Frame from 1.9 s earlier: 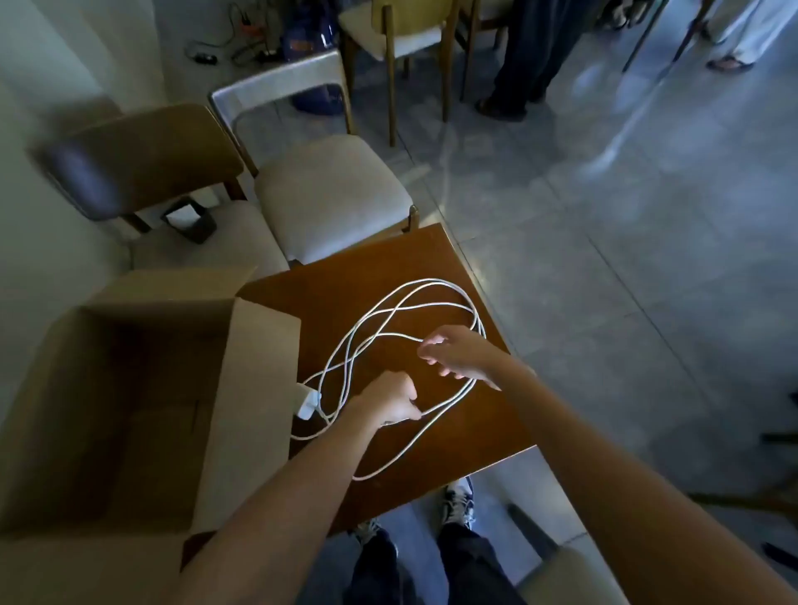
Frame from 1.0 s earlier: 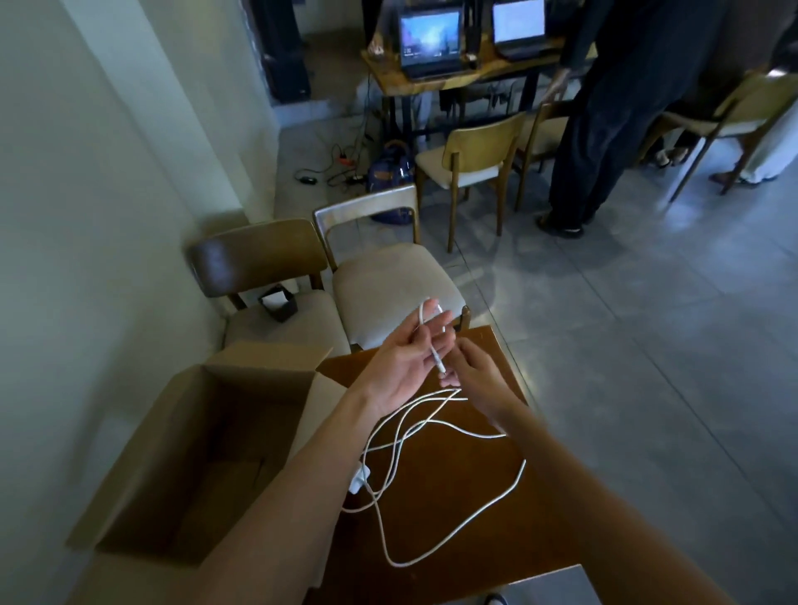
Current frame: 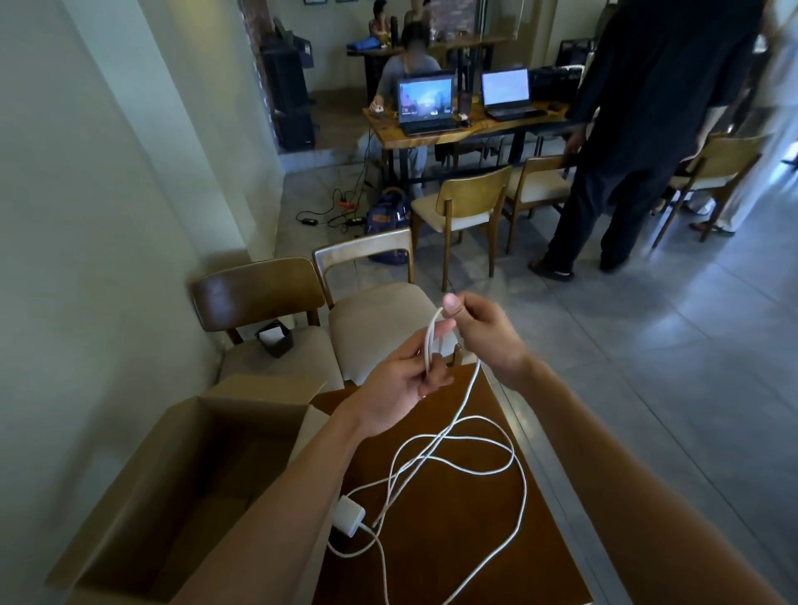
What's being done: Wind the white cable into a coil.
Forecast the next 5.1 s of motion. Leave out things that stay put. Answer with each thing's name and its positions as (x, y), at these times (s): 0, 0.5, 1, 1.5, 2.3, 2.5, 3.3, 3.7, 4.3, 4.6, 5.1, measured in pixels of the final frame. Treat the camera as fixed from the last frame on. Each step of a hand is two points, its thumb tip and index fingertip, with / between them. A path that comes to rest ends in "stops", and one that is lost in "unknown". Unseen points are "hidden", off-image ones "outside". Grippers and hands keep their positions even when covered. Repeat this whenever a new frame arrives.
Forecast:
white cable with power adapter: (434, 447) (428, 445) (433, 443) (435, 446) (457, 418) (448, 407) (433, 406) (425, 389) (416, 397) (421, 390) (415, 378)
left hand: (432, 356)/(452, 323) (416, 306)/(414, 264) (412, 322)/(446, 312) (402, 262)/(408, 233) (424, 349)/(450, 358) (419, 315)/(446, 302) (408, 318)/(428, 328) (422, 326)/(452, 305) (391, 285)/(405, 270) (399, 311)/(424, 320) (404, 298)/(449, 320)
right hand: (445, 295)/(442, 320) (407, 367)/(398, 364) (423, 288)/(427, 304) (410, 325)/(396, 319) (426, 311)/(423, 305) (433, 279)/(416, 280) (406, 322)/(406, 339) (420, 276)/(420, 283) (384, 349)/(382, 349) (405, 345)/(403, 350) (428, 287)/(413, 305)

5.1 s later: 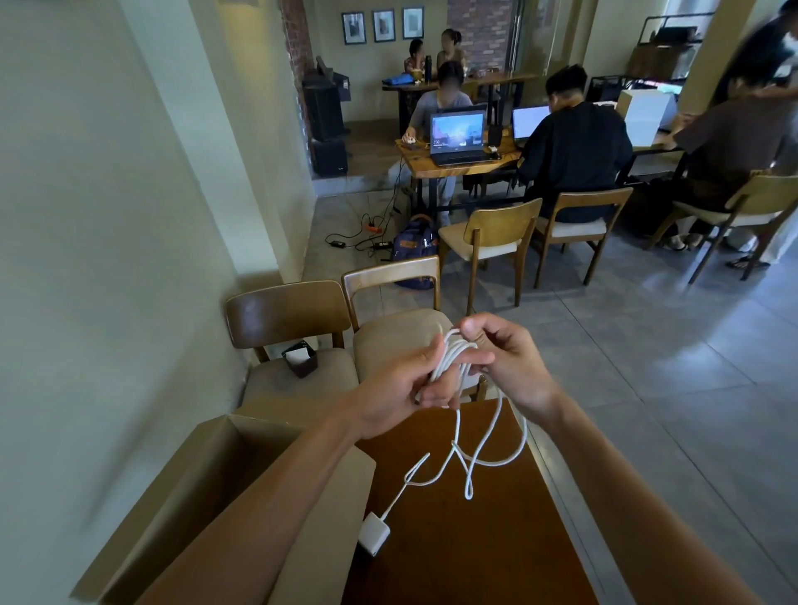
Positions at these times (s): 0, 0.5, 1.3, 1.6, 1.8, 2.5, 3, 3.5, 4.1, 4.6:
white cable with power adapter: (451, 418) (437, 421) (437, 424) (437, 409) (439, 412) (425, 402) (448, 429) (429, 428) (425, 404) (416, 407)
left hand: (445, 337)/(488, 361) (437, 332)/(444, 372) (433, 336)/(438, 381) (435, 329)/(450, 363) (439, 326)/(462, 354) (437, 330)/(451, 305) (450, 363)/(450, 385) (434, 362)/(434, 385) (401, 326)/(414, 341) (406, 315)/(420, 333)
right hand: (467, 325)/(450, 342) (472, 316)/(426, 361) (448, 329)/(426, 364) (473, 319)/(430, 353) (484, 325)/(426, 343) (422, 401)/(416, 395) (456, 418)/(460, 418) (443, 402)/(449, 391) (482, 393)/(474, 394) (461, 378)/(447, 375)

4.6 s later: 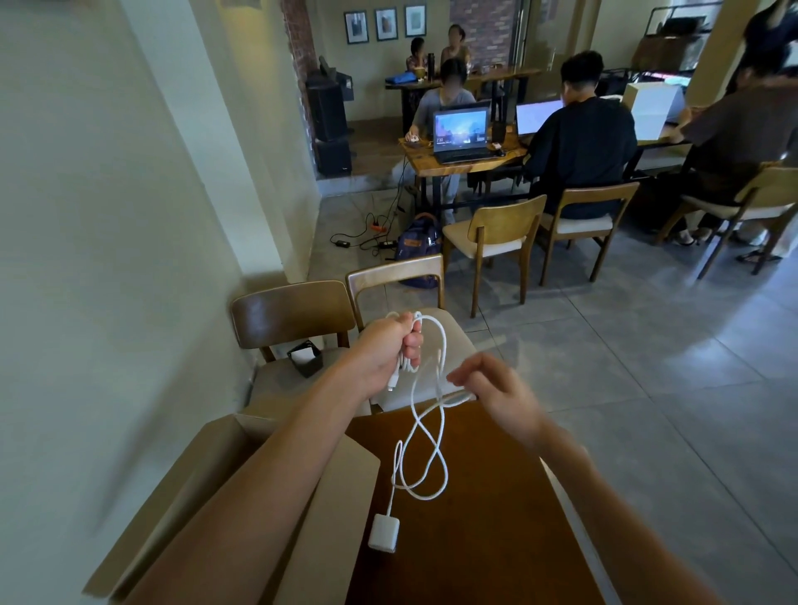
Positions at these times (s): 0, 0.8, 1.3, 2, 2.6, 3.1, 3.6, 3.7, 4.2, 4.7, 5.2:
white cable with power adapter: (418, 405) (444, 375) (430, 389) (444, 393) (432, 405) (438, 402) (432, 424) (439, 425) (463, 415) (452, 410) (444, 410)
left hand: (407, 314)/(420, 332) (427, 271)/(440, 286) (410, 298)/(424, 318) (398, 276)/(419, 291) (403, 290)/(424, 307) (436, 312)/(447, 324) (430, 338)/(443, 348) (438, 345)/(451, 360) (455, 360)/(479, 375) (426, 329)/(442, 329) (441, 354)/(474, 369)
right hand: (462, 376)/(448, 374) (447, 401)/(434, 395) (454, 339)/(447, 328) (466, 308)/(453, 323) (470, 332)/(445, 345) (456, 322)/(450, 335) (426, 393)/(419, 390) (434, 380)/(432, 388) (458, 315)/(455, 317) (422, 388)/(413, 383) (451, 334)/(451, 328)

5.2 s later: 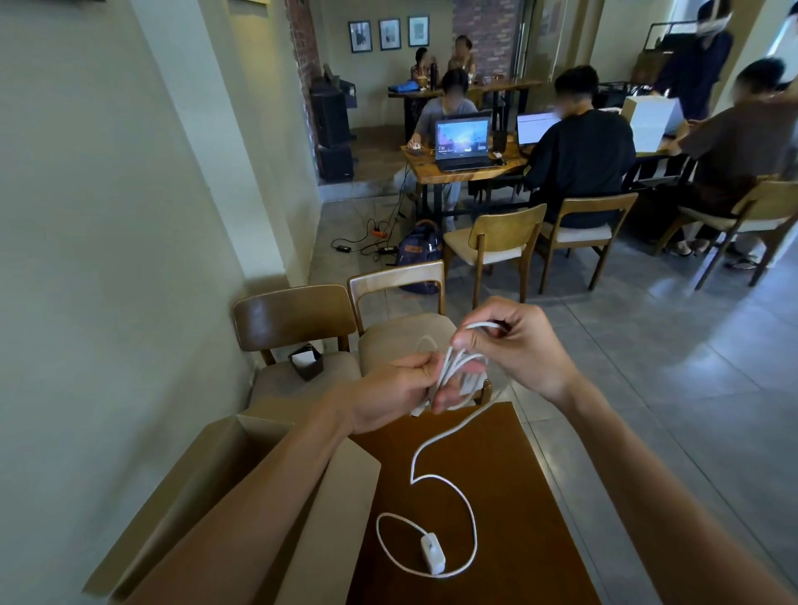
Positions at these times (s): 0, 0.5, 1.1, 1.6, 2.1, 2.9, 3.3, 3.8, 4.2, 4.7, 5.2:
white cable with power adapter: (449, 412) (432, 390) (437, 401) (439, 377) (433, 387) (422, 376) (432, 393) (445, 407) (450, 378) (403, 362) (436, 401)
left hand: (447, 357)/(479, 372) (437, 311)/(455, 293) (435, 347)/(457, 362) (447, 327)/(468, 307) (434, 355)/(451, 364) (426, 340)/(444, 323) (436, 376)/(442, 397) (441, 412)/(442, 432) (447, 381)/(458, 417) (419, 362)/(420, 367) (423, 409)/(434, 427)
right hand: (457, 338)/(457, 332) (425, 371)/(417, 378) (459, 322)/(449, 342) (452, 343)/(441, 359) (431, 369)/(431, 383) (419, 396)/(406, 396) (426, 407)/(424, 419) (458, 361)/(457, 377) (451, 340)/(438, 358) (410, 412)/(402, 407) (446, 354)/(441, 380)

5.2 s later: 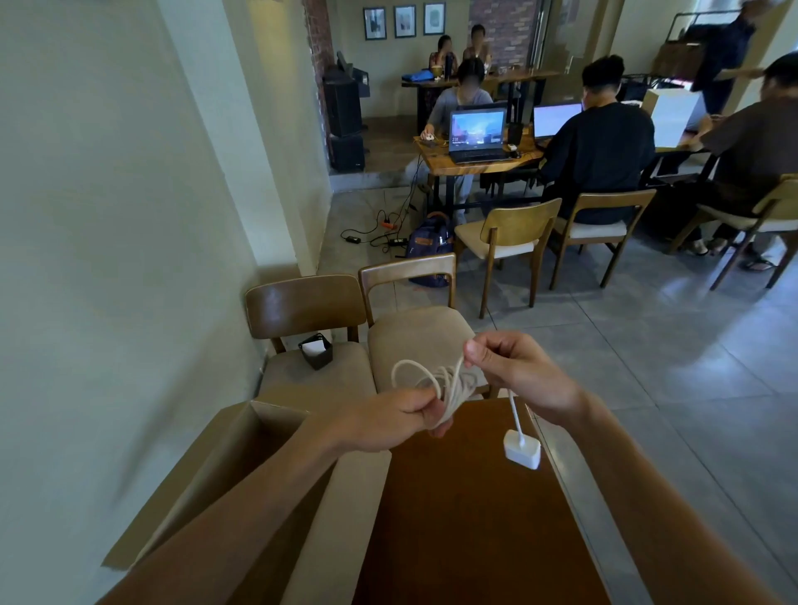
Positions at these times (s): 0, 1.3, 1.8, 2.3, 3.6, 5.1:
white cable with power adapter: (455, 393) (426, 365) (447, 391) (434, 386) (442, 378) (446, 404)
left hand: (442, 401)/(452, 418) (439, 379)/(434, 392) (439, 360)/(460, 393) (428, 349)/(432, 359) (450, 386)/(426, 365) (415, 357)/(437, 375)
right hand: (467, 345)/(461, 371) (463, 396)/(462, 399) (455, 395)/(426, 339) (433, 360)/(417, 367) (448, 338)/(439, 359) (431, 358)/(434, 386)

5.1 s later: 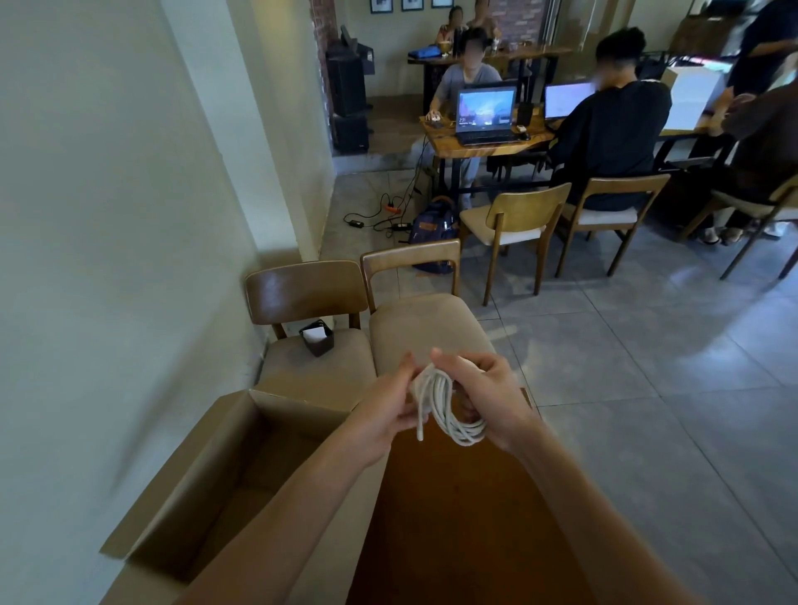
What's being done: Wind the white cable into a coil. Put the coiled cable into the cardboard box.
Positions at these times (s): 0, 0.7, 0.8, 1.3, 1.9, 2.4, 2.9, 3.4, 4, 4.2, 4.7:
white cable with power adapter: (446, 402) (416, 379) (400, 380) (322, 408) (239, 470) (243, 493) (261, 489) (271, 489) (264, 481) (259, 479) (267, 481)
left hand: (415, 351)/(438, 369) (417, 369)/(401, 345) (405, 367)/(384, 342) (325, 389)/(308, 382) (222, 461)/(236, 452) (249, 508)/(247, 496) (261, 501)/(255, 495) (266, 497)/(264, 488) (270, 485)/(268, 492) (264, 486)/(259, 477) (261, 482)/(262, 472)
right hand: (431, 354)/(434, 383) (431, 336)/(414, 363) (415, 338)/(399, 365) (343, 364)/(329, 391) (249, 424)/(237, 446) (257, 451)/(253, 471) (280, 448)/(287, 475) (292, 462)/(288, 488) (272, 456)/(279, 465) (265, 470)/(266, 460) (276, 468)/(271, 462)

